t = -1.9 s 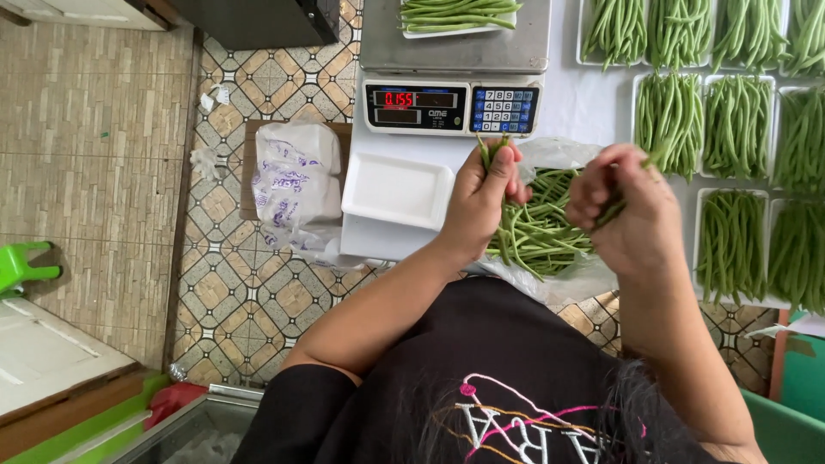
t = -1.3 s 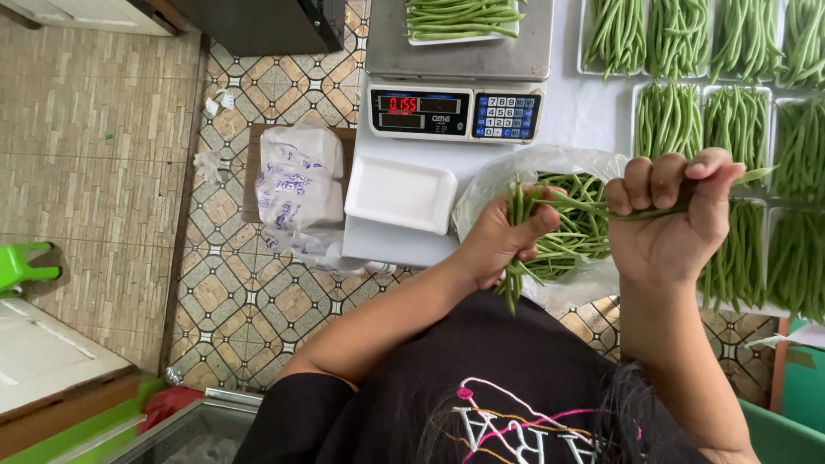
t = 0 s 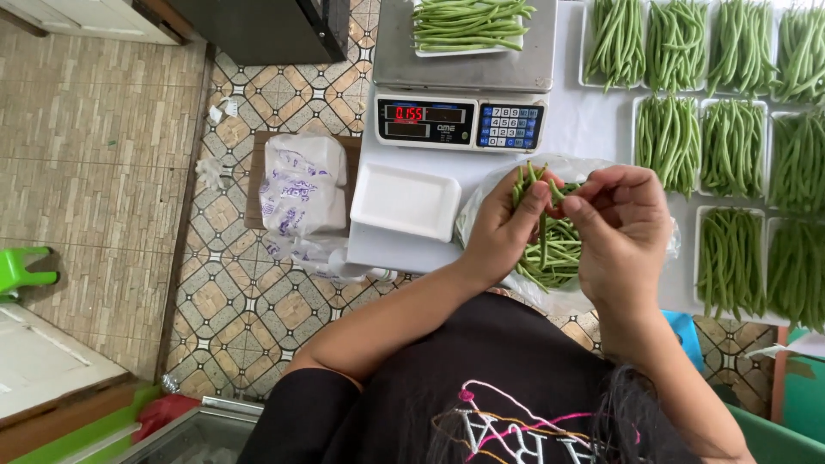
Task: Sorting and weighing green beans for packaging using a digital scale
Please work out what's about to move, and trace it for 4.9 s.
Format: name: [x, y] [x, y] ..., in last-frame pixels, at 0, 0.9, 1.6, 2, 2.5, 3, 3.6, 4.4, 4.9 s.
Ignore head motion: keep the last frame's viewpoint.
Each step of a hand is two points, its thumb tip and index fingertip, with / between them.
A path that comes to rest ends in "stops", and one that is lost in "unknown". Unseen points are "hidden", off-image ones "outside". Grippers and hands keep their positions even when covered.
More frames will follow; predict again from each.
handful of green beans: [539, 204] [500, 173] [447, 50] outside outside outside outside stops
left hand: [542, 185]/[557, 186] [510, 141]/[513, 137] [429, 43]/[438, 26] outside [441, 6]/outside outside outside outside outside
right hand: [568, 200]/[598, 184] [500, 187]/[491, 163] [468, 82]/[466, 87] [471, 5]/outside [466, 2]/outside outside outside outside outside

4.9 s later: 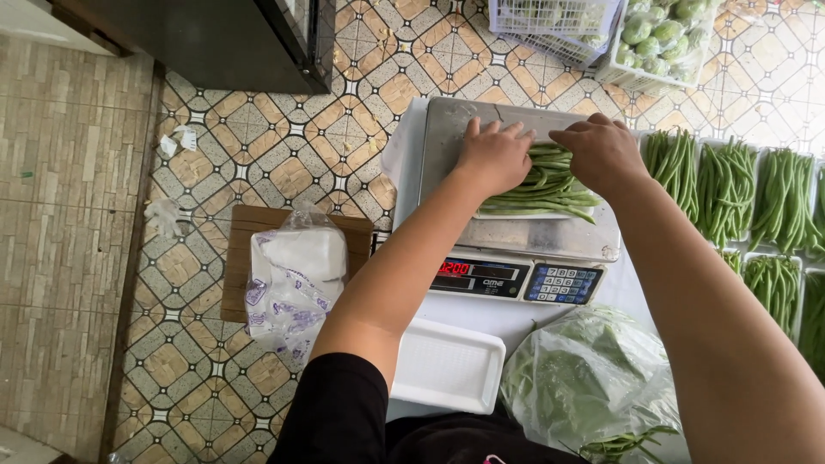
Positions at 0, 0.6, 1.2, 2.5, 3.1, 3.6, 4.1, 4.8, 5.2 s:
left hand: [526, 154]/[532, 137] [359, 234]/[368, 212] outside/[409, 445] outside outside/[628, 449] outside/[635, 449] outside outside outside
right hand: [581, 150]/[554, 140] [629, 296]/[602, 260] outside [585, 369]/[575, 355] [584, 363]/[581, 355] [660, 426]/[655, 395] outside outside outside

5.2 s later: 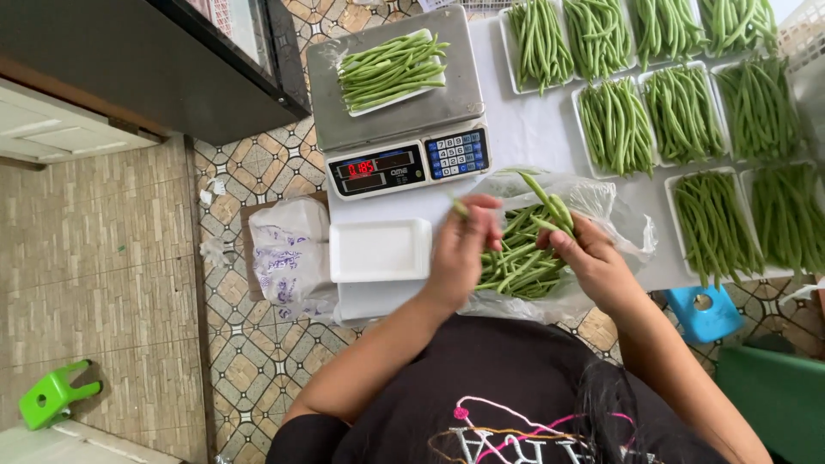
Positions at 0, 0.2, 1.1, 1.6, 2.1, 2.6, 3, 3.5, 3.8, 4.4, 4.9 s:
small bunch of green beans: [548, 214] [538, 217] [486, 213] [466, 240] [500, 234] [487, 240] [404, 219] [413, 207] [384, 189] [373, 61] [382, 66]
left hand: [472, 211]/[494, 206] [528, 229]/[535, 215] [482, 191]/[499, 186] [471, 238]/[496, 216] [495, 243]/[506, 219] [485, 222]/[519, 211] [398, 192]/[425, 192] [390, 178]/[418, 187] [357, 172]/[387, 170] [311, 177]/[319, 168] [300, 186]/[309, 176]
right hand: [550, 230]/[540, 237] [546, 234]/[543, 239] [547, 246]/[541, 247] [575, 230]/[558, 228] [532, 217]/[525, 219] [491, 245]/[493, 239] [512, 262]/[506, 245] [426, 209]/[423, 194] [394, 201]/[391, 189] [385, 50]/[385, 46] [397, 52]/[394, 51]

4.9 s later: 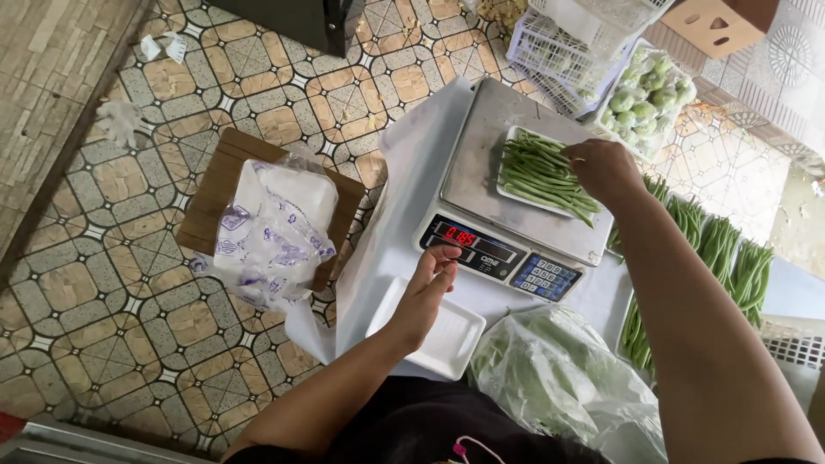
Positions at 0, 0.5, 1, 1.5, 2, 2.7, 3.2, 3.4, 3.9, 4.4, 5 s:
white foam tray of green beans: [547, 175] [547, 175] [547, 175] [547, 175] [547, 175] [557, 185] [559, 182] [585, 182] [806, 334] outside outside
left hand: [451, 268]/[457, 255] [417, 250]/[426, 241] [400, 244]/[407, 231] [397, 246]/[402, 232] [414, 223]/[413, 213] unknown
right hand: [574, 162]/[565, 152] [622, 155]/[601, 124] [636, 153]/[628, 121] [594, 204]/[585, 135] [594, 202]/[613, 136] [601, 131]/[586, 151] [612, 130]/[590, 160] [634, 158]/[627, 168] outside outside outside

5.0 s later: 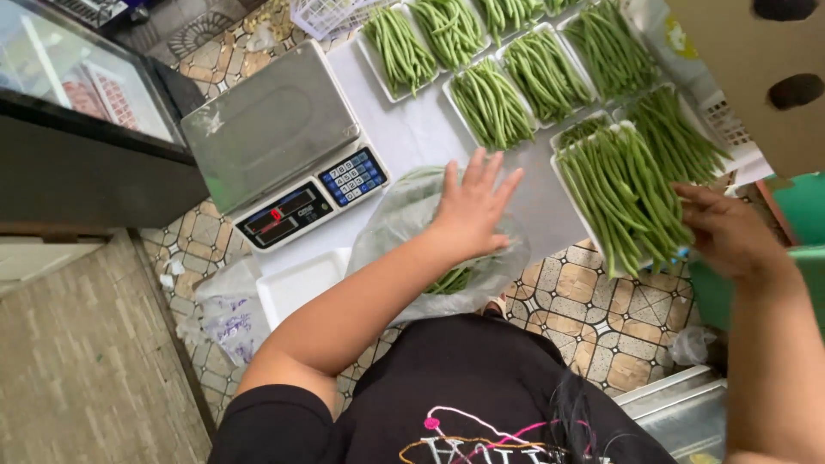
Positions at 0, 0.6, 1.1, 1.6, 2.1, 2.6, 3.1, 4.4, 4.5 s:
white foam tray of green beans: [621, 197] [553, 233] [550, 228] [548, 225] [545, 211] [529, 204] stops
empty white foam tray: [304, 289] [304, 289] [304, 289] [304, 289] [304, 289] [304, 289] [302, 295] [247, 152] [252, 144]
clear plastic bag of green beans: [436, 245] [421, 245] [424, 242] [425, 244] [423, 247] stops
left hand: [511, 245]/[519, 169] [414, 237]/[422, 237] [415, 243]/[424, 240] [417, 246]/[426, 242] [420, 249]/[429, 244] [438, 248]/[434, 196] [258, 303]/[237, 298] [205, 189]/[203, 181] [209, 178]/[209, 173]
right hand: [684, 213]/[675, 189] [593, 250]/[587, 229] [590, 247]/[587, 230] [615, 264]/[588, 269] [619, 253]/[592, 249] [616, 244]/[593, 246] [493, 258]/[489, 257] [415, 298]/[406, 277] [415, 298]/[407, 275]

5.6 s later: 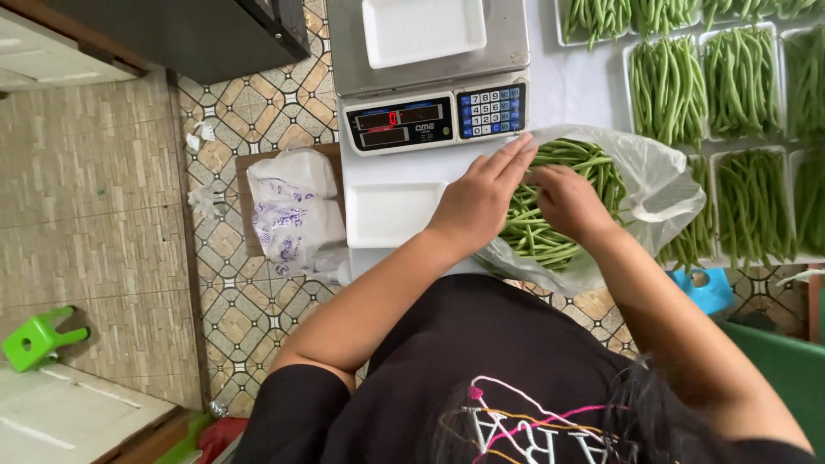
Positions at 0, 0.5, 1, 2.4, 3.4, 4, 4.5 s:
clear plastic bag of green beans: [580, 206] [571, 205] [577, 206] [580, 209] [567, 212] [580, 223] [580, 223]
few green beans: hidden hidden hidden hidden [552, 193] [573, 180] [550, 174]
left hand: [500, 186]/[535, 147] [495, 195]/[528, 161] [496, 186]/[532, 149] [469, 186]/[514, 139] [480, 179]/[504, 140] [579, 211]/[574, 158] [552, 176]/[559, 200]
right hand: [534, 191]/[525, 181] [527, 158]/[534, 136] [526, 173]/[528, 159] [622, 203]/[616, 192] [536, 197]/[542, 185] [557, 187]/[562, 184] [571, 170]/[566, 144]

